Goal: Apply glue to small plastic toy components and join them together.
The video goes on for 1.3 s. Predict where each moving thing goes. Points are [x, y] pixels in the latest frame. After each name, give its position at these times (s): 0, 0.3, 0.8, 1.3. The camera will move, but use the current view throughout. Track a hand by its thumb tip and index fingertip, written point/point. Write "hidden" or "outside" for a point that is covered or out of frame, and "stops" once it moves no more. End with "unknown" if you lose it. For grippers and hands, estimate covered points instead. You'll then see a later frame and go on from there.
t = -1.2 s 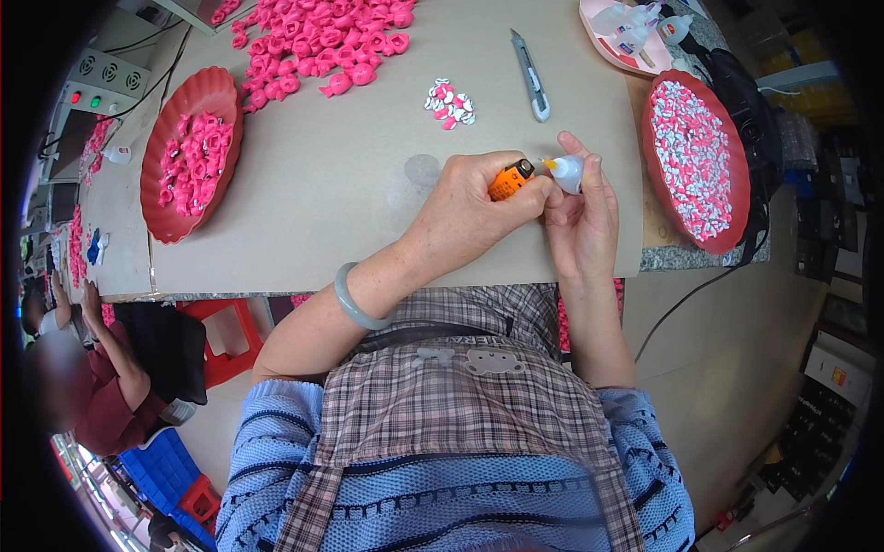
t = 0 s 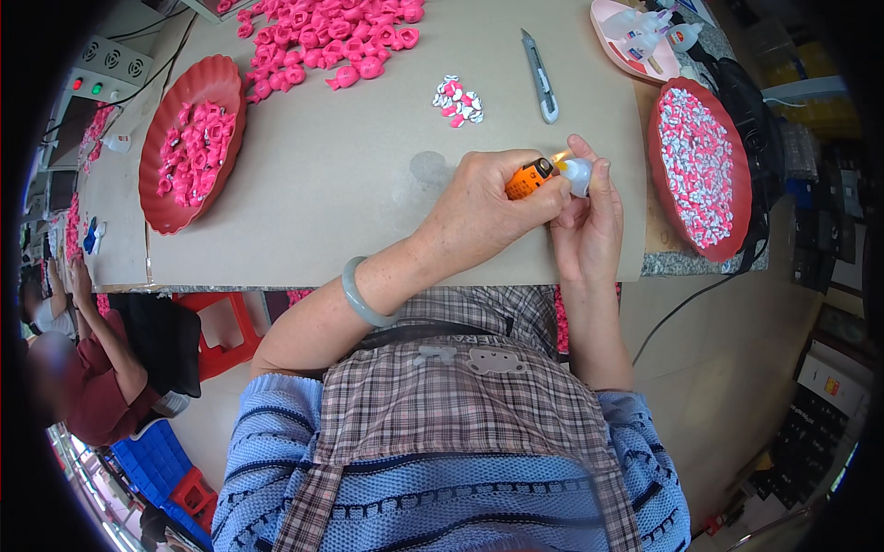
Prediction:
small white glue bottle with yellow nozzle: [576, 174] [577, 175] [577, 175] [621, 169]
left hand: [557, 190]/[548, 204] [558, 188]/[546, 202] [556, 183]/[539, 202] [556, 184]/[547, 172]
right hand: [611, 160]/[570, 140] [612, 158]/[571, 140] [610, 163]/[575, 143] [651, 167]/[620, 142]

